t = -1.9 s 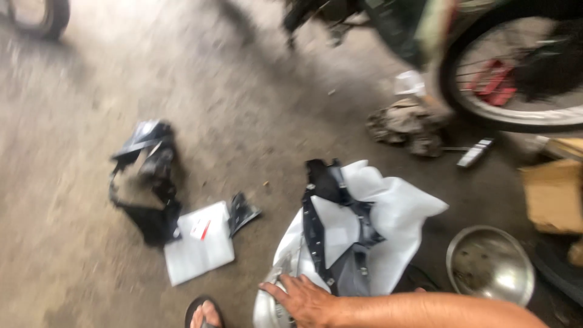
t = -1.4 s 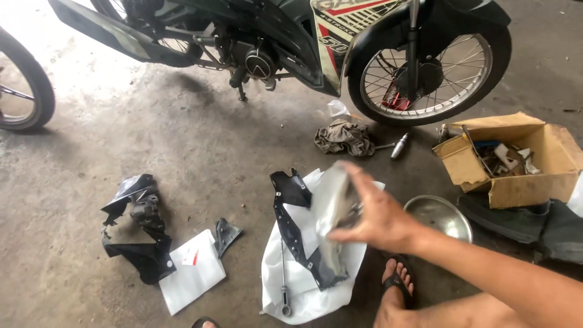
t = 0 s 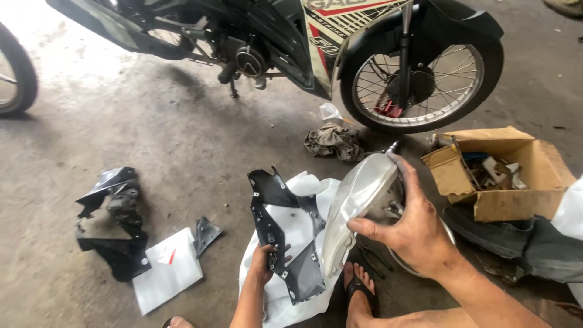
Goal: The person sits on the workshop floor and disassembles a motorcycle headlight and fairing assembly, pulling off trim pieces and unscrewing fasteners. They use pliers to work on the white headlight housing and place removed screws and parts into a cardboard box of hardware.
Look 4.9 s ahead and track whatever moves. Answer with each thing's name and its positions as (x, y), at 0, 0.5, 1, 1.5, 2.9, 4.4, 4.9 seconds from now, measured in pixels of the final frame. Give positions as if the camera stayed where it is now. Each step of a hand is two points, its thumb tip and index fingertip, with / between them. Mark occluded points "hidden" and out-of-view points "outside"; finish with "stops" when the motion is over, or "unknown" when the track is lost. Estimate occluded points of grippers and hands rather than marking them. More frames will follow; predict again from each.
white motorcycle headlight housing: (363, 208) (347, 213) (329, 234) (295, 246) (331, 203) (313, 190) (307, 193)
black plastic headlight fairing: (287, 232) (276, 209) (298, 180) (277, 198) (296, 198) (307, 199) (301, 203)
left hand: (273, 250)/(273, 237) (272, 234)/(270, 206) (287, 197)/(264, 181) (273, 208)/(248, 196) (282, 215)/(257, 185) (293, 222)/(293, 202) (288, 221)/(295, 204)
right hand: (351, 227)/(390, 155) (358, 208)/(369, 155) (335, 224)/(336, 179) (296, 228)/(308, 203) (342, 186)/(331, 193) (308, 197)/(351, 175) (312, 213)/(326, 169)

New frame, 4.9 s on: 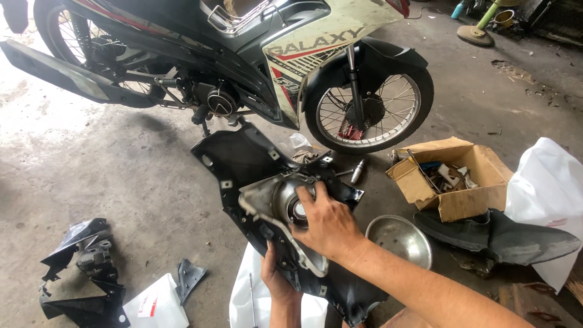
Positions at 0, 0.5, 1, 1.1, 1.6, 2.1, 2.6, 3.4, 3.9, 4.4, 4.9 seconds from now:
white motorcycle headlight housing: (284, 211) (283, 207) (281, 206) (281, 207) (280, 206) (278, 207) (278, 207) (278, 217) (287, 229) (289, 224) (287, 233)
black plastic headlight fairing: (281, 221) (278, 220) (276, 220) (277, 221) (275, 221) (273, 222) (271, 225) (274, 233) (274, 232) (278, 228) (275, 232)
left hand: (270, 241)/(275, 225) (268, 242)/(276, 223) (265, 242)/(279, 225) (265, 243)/(279, 226) (263, 245)/(276, 227) (261, 244)/(273, 227) (259, 245)/(271, 228) (264, 253)/(275, 240) (261, 258)/(272, 251) (263, 253)/(273, 244) (256, 256)/(267, 245)
right hand: (291, 229)/(298, 188) (288, 222)/(300, 184) (287, 226)/(298, 186) (287, 225)/(299, 186) (284, 231)/(296, 189) (289, 235)/(295, 188) (287, 236)/(291, 193) (285, 242)/(291, 206) (312, 207)/(310, 186) (332, 186)/(319, 196) (316, 194)/(311, 186)

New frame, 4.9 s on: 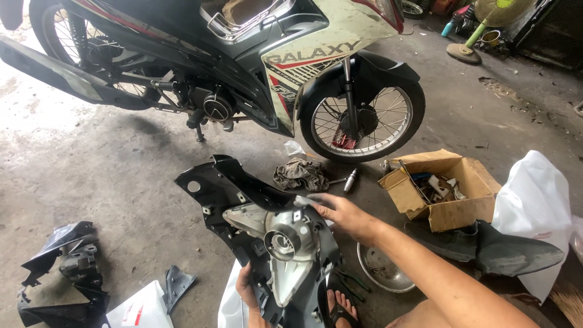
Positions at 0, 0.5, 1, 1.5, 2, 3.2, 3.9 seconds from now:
white motorcycle headlight housing: (281, 242) (285, 252) (281, 248) (278, 238) (278, 232) (294, 222) (289, 225)
black plastic headlight fairing: (269, 241) (270, 247) (270, 251) (270, 250) (285, 242) (271, 281) (267, 283)
left hand: (248, 265)/(259, 254) (255, 287)/(267, 278) (251, 264)/(264, 254) (255, 269)/(266, 264) (272, 265)/(267, 243) (252, 291)/(247, 279) (254, 287)/(244, 284)
right hand: (311, 204)/(306, 195) (306, 216)/(299, 206) (311, 212)/(297, 205) (302, 218)/(306, 195) (282, 245)/(287, 234) (298, 222)/(305, 213) (296, 226)/(300, 213)

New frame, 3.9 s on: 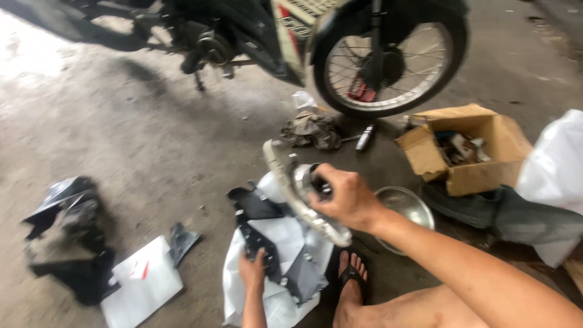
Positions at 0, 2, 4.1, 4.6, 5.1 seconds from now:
white motorcycle headlight housing: (302, 191) (238, 237) (328, 250) (310, 228) (300, 236)
black plastic headlight fairing: (275, 244) (256, 236) stops
small metal fastener clip: hidden hidden hidden (334, 172) (319, 188)
left hand: (262, 248)/(252, 245) (236, 266)/(247, 259) unknown
right hand: (310, 192)/(314, 178) (389, 205)/(385, 203) (342, 184)/(334, 180) (337, 177)/(332, 174) (318, 198)/(313, 188)

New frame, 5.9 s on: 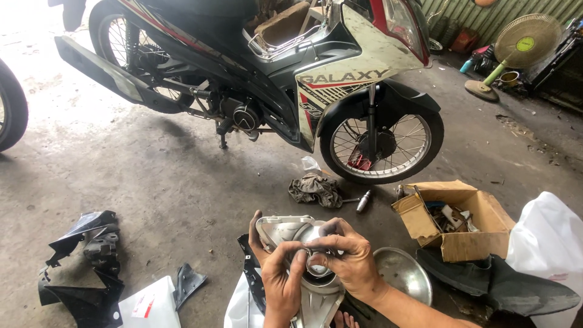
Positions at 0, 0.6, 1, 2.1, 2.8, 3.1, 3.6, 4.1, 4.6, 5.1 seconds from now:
white motorcycle headlight housing: (305, 264) (303, 265) (302, 260) (298, 255) (292, 252) (294, 263) (295, 266) (286, 250) (270, 256) (244, 265)
left hand: (304, 252)/(304, 247) (297, 250)/(300, 246) (284, 249)/(286, 240) (270, 255)/(275, 245) (264, 244)/(273, 237) (276, 249)/(284, 244) (270, 247)/(283, 244) (260, 253)/(259, 235) (241, 256)/(254, 246) (231, 279)/(224, 254)
right hand: (310, 265)/(310, 245) (303, 263)/(305, 242) (299, 245)/(302, 230) (268, 271)/(272, 254) (313, 220)/(318, 219) (302, 226)/(306, 221) (301, 232)/(303, 227) (306, 211)/(305, 210) (281, 210)/(281, 210) (258, 224)/(260, 223)

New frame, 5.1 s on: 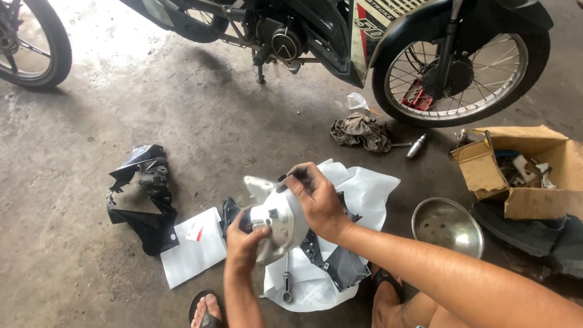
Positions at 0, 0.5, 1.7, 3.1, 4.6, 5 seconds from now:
white motorcycle headlight housing: (276, 219) (273, 265) (258, 265) stops
small metal fastener clip: hidden hidden (315, 212) (326, 203) stops
left hand: (264, 229)/(257, 205) (279, 273)/(264, 256) (311, 217)/(311, 206) (323, 212)/(323, 203) (322, 203)/(323, 197) (325, 204)/(325, 199)
right hand: (292, 177)/(294, 176) (312, 185)/(316, 181) (316, 221)/(311, 203) (333, 215)/(329, 203) (333, 206)/(329, 195) (332, 209)/(329, 197)

